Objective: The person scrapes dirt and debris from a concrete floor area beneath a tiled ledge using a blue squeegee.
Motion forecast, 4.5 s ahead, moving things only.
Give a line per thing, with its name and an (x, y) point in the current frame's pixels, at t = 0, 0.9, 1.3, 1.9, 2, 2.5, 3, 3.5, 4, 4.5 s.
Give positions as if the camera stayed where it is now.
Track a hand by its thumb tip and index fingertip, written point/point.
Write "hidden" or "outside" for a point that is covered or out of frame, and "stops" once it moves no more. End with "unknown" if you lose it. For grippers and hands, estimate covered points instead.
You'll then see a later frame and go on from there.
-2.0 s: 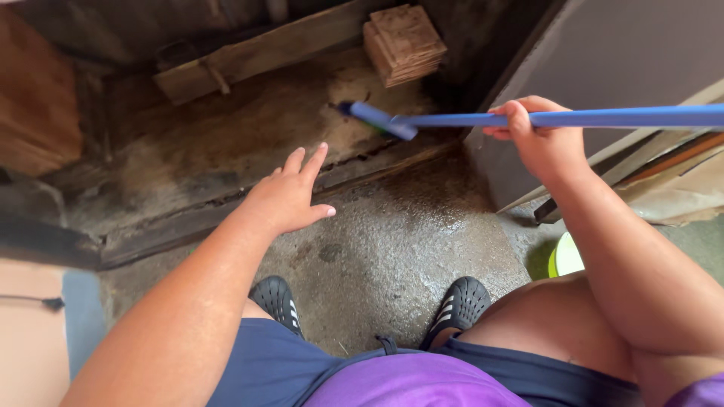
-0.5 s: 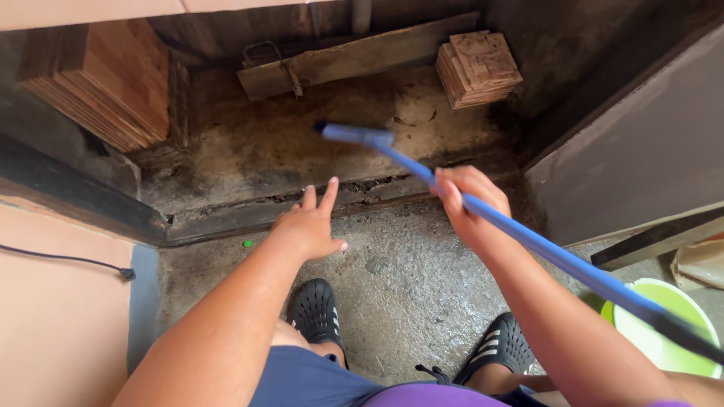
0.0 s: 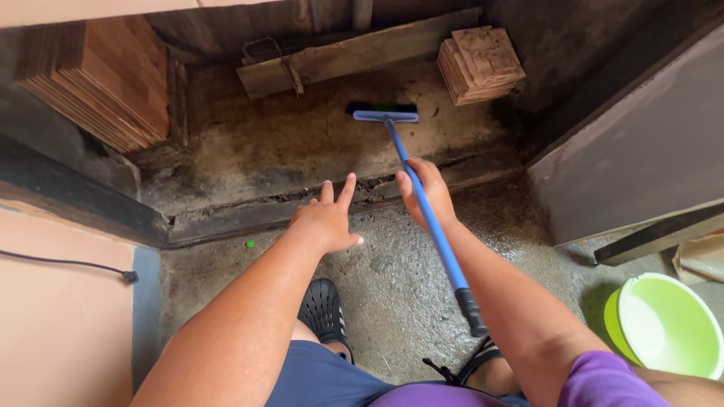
blue long-handled squeegee brush: (428, 213) (441, 149) (379, 197) (348, 194) (351, 198) (317, 190) (422, 223) (450, 239) (379, 231) (389, 233)
left hand: (360, 243)/(351, 172) (370, 210)/(358, 133) (336, 194)/(337, 130) (301, 204)/(307, 145) (299, 200)/(299, 149) (265, 219)/(243, 159) (272, 243)/(265, 185) (290, 231)/(288, 173) (283, 223)/(269, 169) (286, 219)/(285, 166)
right hand: (398, 178)/(408, 161) (420, 120)/(425, 108) (351, 166)/(350, 157) (293, 177)/(292, 165) (287, 192)/(283, 180) (248, 190)/(242, 180) (368, 226)/(354, 211) (383, 228)/(370, 213) (316, 223)/(311, 204) (349, 229)/(345, 229)

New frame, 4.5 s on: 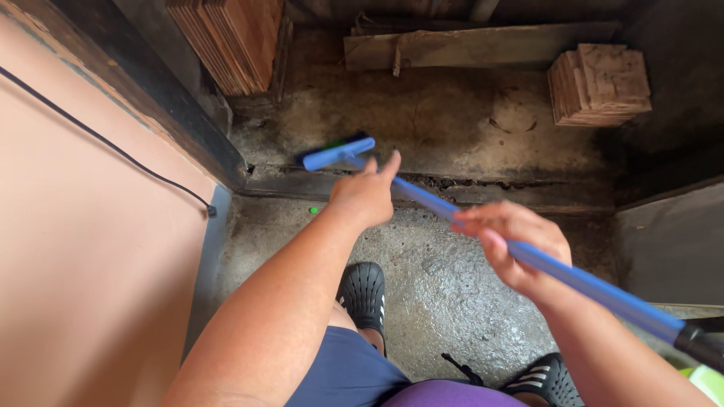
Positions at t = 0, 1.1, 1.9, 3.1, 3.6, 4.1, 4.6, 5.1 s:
blue long-handled squeegee brush: (520, 251) (385, 188) (417, 211) (684, 225) (371, 154) (404, 180) (376, 209) (417, 252)
left hand: (381, 200)/(393, 147) (360, 196)/(351, 127) (326, 169)/(323, 130) (378, 214)/(371, 151) (357, 204)/(346, 139) (335, 214)/(323, 142) (324, 211)/(320, 146) (374, 223)/(376, 182)
right hand: (477, 235)/(467, 232) (379, 187)/(372, 173) (384, 196)/(383, 181) (606, 201)/(583, 194) (355, 132)/(356, 122) (376, 162)/(373, 156) (348, 199)/(342, 191) (424, 241)/(400, 218)

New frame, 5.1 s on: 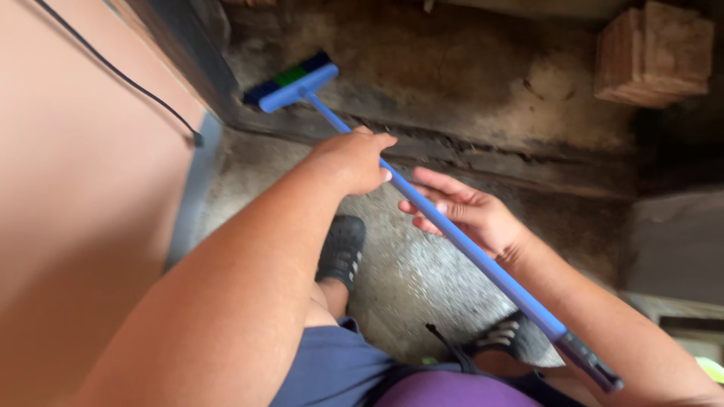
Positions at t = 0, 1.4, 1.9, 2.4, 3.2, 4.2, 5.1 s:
blue long-handled squeegee brush: (430, 211) (547, 80) (537, 64) (599, 110) (587, 176) (604, 270) (611, 260)
left hand: (384, 175)/(391, 130) (559, 98)/(566, 3) (544, 98)/outside (554, 142)/(627, 20) (645, 202)/outside outside outside
right hand: (441, 201)/(415, 173) (531, 123)/(517, 124) (522, 85)/(535, 61) (573, 138)/(603, 113) (563, 206)/(560, 206) (662, 191)/(650, 185) (698, 188)/(678, 184)

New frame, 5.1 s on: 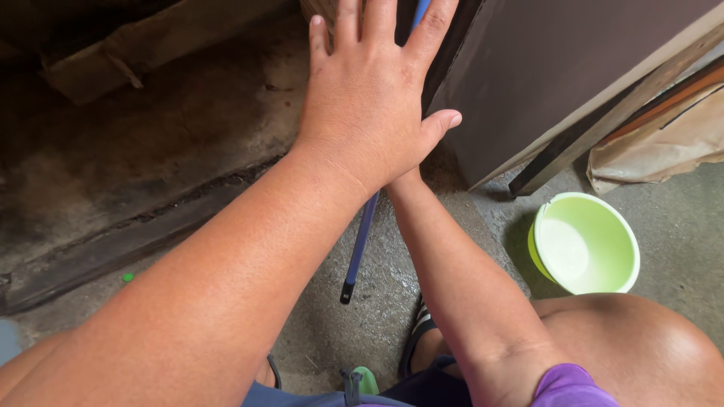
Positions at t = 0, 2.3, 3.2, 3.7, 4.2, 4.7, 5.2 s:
blue long-handled squeegee brush: (369, 209) (438, 132) (412, 80) (366, 70) (370, 59) (366, 54) (439, 54)
left hand: (448, 115)/outside (359, 36)/outside (348, 87)/outside (354, 108)/outside (344, 80)/outside (303, 70)/outside (308, 85)/outside
right hand: (370, 112)/(363, 114) outside outside outside outside (352, 58)/(355, 71) (395, 18)/(396, 28)

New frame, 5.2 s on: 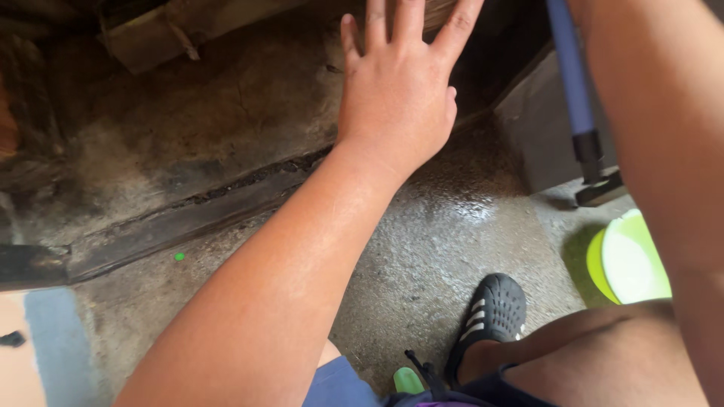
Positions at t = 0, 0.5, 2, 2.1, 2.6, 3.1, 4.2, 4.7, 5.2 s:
blue long-handled squeegee brush: (569, 62) (528, 85) (480, 125) (476, 111) (428, 223) (376, 199) (448, 209) (480, 209) (461, 135)
left hand: (445, 88)/outside (447, 100)/(476, 0) (450, 126)/(489, 10) (434, 132)/(468, 17) (355, 157)/(338, 41) (324, 206)/(321, 111) (314, 295)/(279, 200) (348, 285)/(333, 191) (355, 284)/(331, 187)
right hand: (527, 19)/(523, 29) (486, 19)/(483, 37) (450, 12)/(447, 24) (445, 9)/(445, 31) (351, 171)/(345, 149) (342, 175)/(314, 172) (384, 213)/(368, 199) (376, 221)/(365, 207) (426, 142)/(407, 136)

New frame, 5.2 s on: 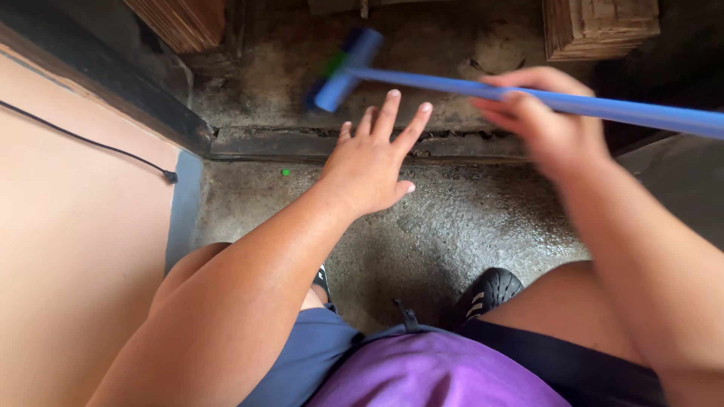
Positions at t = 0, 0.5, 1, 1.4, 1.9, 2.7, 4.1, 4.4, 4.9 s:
blue long-handled squeegee brush: (543, 99) (399, 106) (477, 105) (495, 137) (450, 193) (463, 181) (515, 175) (536, 170) (516, 172)
left hand: (411, 189)/(428, 106) (339, 217)/(328, 151) (306, 202)/(289, 135) (306, 198)/(289, 129) (293, 171)/(283, 108) (346, 177)/(356, 111) (351, 202)/(375, 147) (348, 206)/(370, 148) (340, 204)/(362, 144)
right hand: (512, 97)/(499, 89) (320, 111)/(312, 103) (417, 109)/(408, 108) (443, 134)/(437, 132) (377, 190)/(372, 186) (382, 184)/(376, 179) (439, 181)/(434, 174) (493, 179)/(488, 173) (456, 192)/(448, 185)

